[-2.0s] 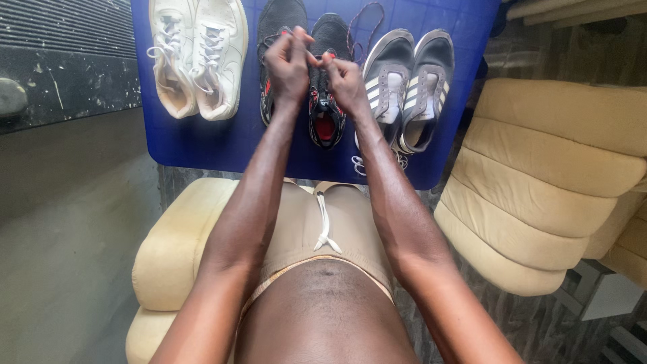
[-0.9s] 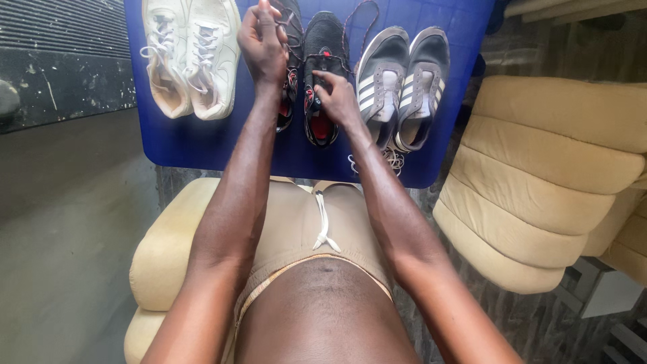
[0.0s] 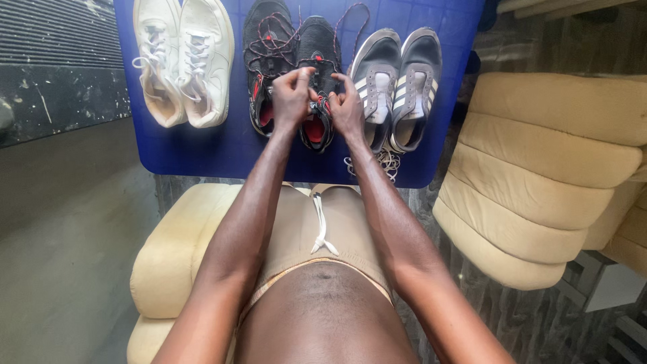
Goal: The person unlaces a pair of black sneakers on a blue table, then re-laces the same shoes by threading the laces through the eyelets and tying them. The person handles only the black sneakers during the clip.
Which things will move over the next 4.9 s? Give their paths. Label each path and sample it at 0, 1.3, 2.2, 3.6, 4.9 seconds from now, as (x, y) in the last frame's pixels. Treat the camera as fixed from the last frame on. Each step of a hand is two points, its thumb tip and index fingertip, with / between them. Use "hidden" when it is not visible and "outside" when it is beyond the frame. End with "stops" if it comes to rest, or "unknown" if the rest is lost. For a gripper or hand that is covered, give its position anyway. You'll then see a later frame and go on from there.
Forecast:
black and red shoelace: (329, 51) (337, 42) (340, 43) (339, 33) (322, 34)
left hand: (306, 71)/(314, 70) (335, 72)/(335, 61) (329, 46)/(333, 43) (345, 56)/(345, 53) (301, 46)/(303, 40)
right hand: (332, 94)/(335, 74) (338, 50)/(341, 50) (339, 57)/(340, 56) outside (318, 70)/(317, 52)

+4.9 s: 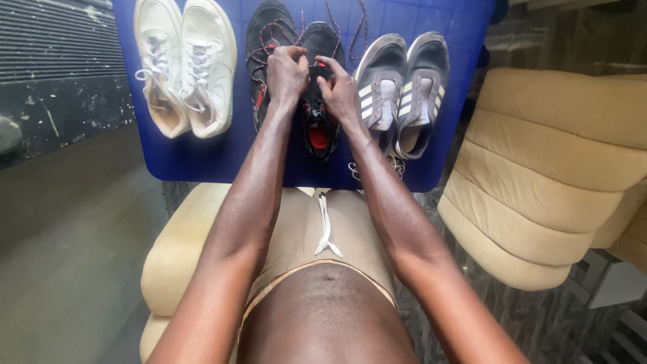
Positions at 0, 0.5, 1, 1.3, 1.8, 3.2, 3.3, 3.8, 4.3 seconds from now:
black and red shoelace: (323, 42) (318, 46) (329, 41) (333, 41) (329, 40) (338, 23) (340, 26) (335, 20) (329, 16)
left hand: (302, 55)/(304, 48) (308, 66)/(303, 58) (313, 62)/(311, 58) (323, 42)/(321, 41) (313, 62)/(311, 54) (320, 27)/(320, 25) (324, 15)/(325, 11) (317, 50)/(317, 46) (312, 20)/(314, 16)
right hand: (319, 79)/(319, 60) (315, 65)/(318, 63) (326, 54)/(325, 55) (319, 64)/(321, 58) (330, 41)/(328, 46) (324, 47)/(318, 39) (317, 59)/(310, 53) (332, 26)/(327, 28) (337, 44)/(334, 33)

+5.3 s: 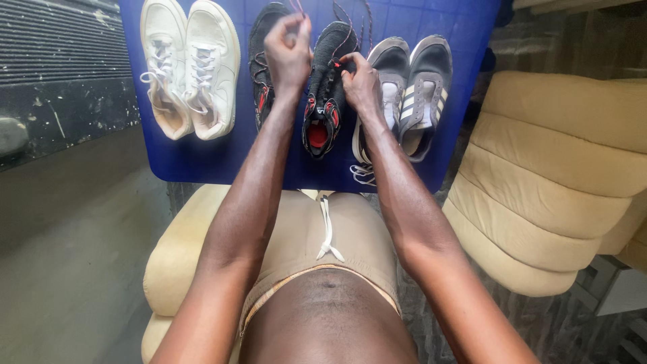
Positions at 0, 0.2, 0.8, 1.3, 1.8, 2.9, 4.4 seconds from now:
black and red shoelace: (339, 28) (335, 35) (334, 27) (335, 53) (349, 77) (421, 108) (306, 167)
left hand: (304, 26)/(305, 22) (316, 72)/(312, 63) (337, 82)/(334, 66) (343, 82)/(347, 75) (363, 128)/(369, 120) (343, 99)/(346, 92) (292, 178)/(285, 189)
right hand: (344, 71)/(343, 60) (342, 70)/(345, 62) (342, 73)/(345, 70) (361, 93)/(362, 89) (356, 113)/(350, 95) (461, 120)/(447, 105) (325, 181)/(316, 172)

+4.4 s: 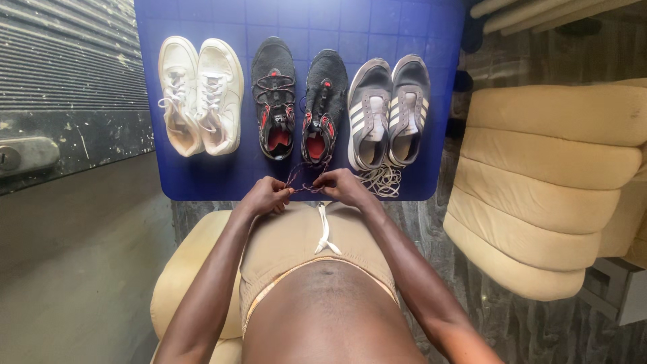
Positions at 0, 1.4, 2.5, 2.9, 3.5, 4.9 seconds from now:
left hand: (293, 189)/(287, 200) (277, 172)/(279, 164) (290, 107)/(284, 108) (287, 103)/(290, 107) (285, 104)/(288, 107) (282, 108)/(285, 110)
right hand: (324, 190)/(315, 183) (315, 176)/(317, 170) (302, 111)/(301, 110) (292, 100)/(298, 105) (293, 98)/(299, 99) (293, 101)/(292, 109)

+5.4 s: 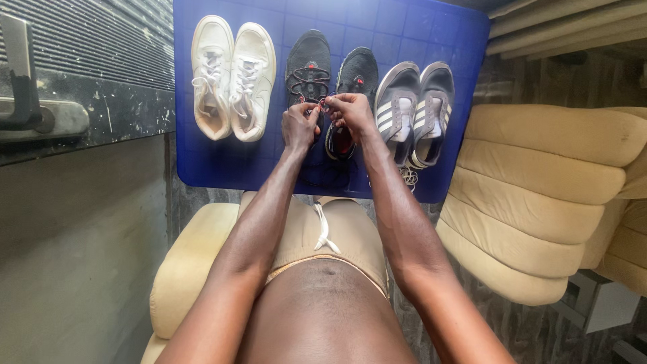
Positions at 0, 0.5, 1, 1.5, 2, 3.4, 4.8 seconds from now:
left hand: (319, 107)/(319, 107) (327, 106)/(326, 104) (338, 87)/(340, 92) (331, 109)/(330, 103) (350, 82)/(349, 81) (302, 99)/(305, 108) (306, 92)/(302, 100)
right hand: (329, 98)/(327, 103) (332, 95)/(325, 102) (337, 96)/(332, 100) (355, 58)/(353, 76) (336, 97)/(333, 100) (307, 104)/(308, 105) (312, 104)/(316, 104)

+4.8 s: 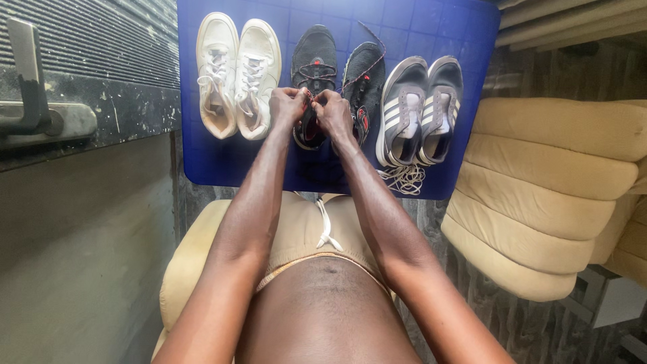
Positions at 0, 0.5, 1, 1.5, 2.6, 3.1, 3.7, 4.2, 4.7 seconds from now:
left hand: (308, 89)/(304, 97) (303, 81)/(302, 92) (314, 102)/(308, 104) (307, 90)/(303, 91) (281, 55)/(285, 61) (309, 93)/(306, 93) (276, 56)/(273, 47) (296, 78)/(300, 69) (329, 102)/(331, 96)
right hand: (313, 101)/(317, 101) (314, 102)/(317, 101) (315, 102)/(319, 101) (315, 103)/(319, 104) (315, 103)/(319, 103) (314, 103)/(320, 102) (312, 101)/(317, 100) (337, 98)/(338, 100) (329, 108)/(335, 105)

